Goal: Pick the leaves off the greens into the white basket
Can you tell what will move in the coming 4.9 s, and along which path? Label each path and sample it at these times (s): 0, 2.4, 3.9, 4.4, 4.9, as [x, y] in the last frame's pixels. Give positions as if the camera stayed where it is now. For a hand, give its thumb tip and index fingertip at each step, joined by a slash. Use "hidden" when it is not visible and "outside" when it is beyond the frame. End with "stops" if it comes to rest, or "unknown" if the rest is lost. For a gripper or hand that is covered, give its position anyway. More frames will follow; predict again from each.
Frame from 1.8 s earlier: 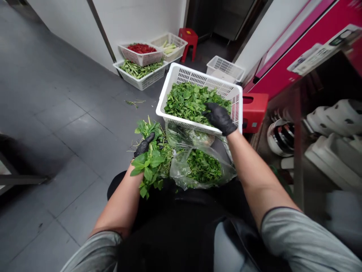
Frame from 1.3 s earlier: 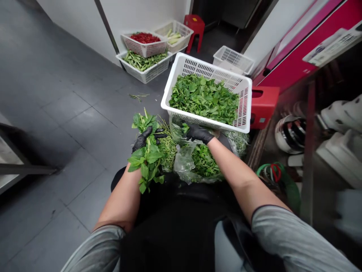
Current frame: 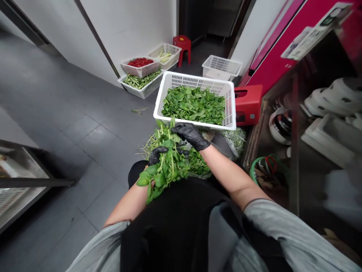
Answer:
bunch of leafy greens: [163, 161] [153, 155] [151, 149] [147, 151] [149, 153]
right hand: [171, 131]/[175, 133] [207, 89]/[208, 98] [191, 106]/[191, 108] [163, 139]/[163, 138] [161, 150]/[163, 152]

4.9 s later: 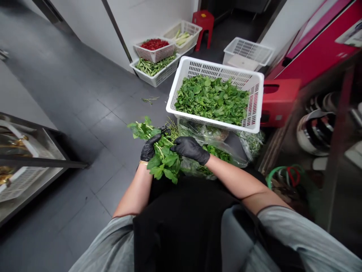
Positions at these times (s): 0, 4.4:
left hand: [161, 135]/[163, 129] [172, 134]/[168, 133]
right hand: [171, 148]/[174, 150] [203, 91]/[205, 86]

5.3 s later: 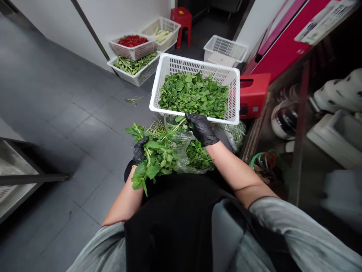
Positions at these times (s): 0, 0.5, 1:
left hand: [152, 136]/[158, 140] [167, 148]/[165, 144] [165, 146]/[164, 149]
right hand: [186, 110]/[189, 117] [170, 120]/[175, 125] [181, 119]/[179, 120]

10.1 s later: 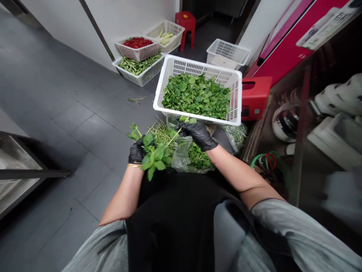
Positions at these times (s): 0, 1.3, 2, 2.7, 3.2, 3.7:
bunch of leafy greens: hidden [162, 145] [137, 122] hidden hidden [164, 148]
right hand: [180, 123]/[178, 126] [196, 109]/[200, 116] [190, 122]/[188, 123] unknown

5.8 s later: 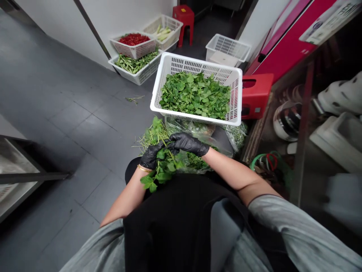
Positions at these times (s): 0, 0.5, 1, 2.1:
bunch of leafy greens: [160, 156] [155, 160] [150, 164] [154, 150]
right hand: [167, 147]/[170, 146] [175, 148]/[179, 148] [179, 180]/[180, 170] [157, 126]/[157, 131]

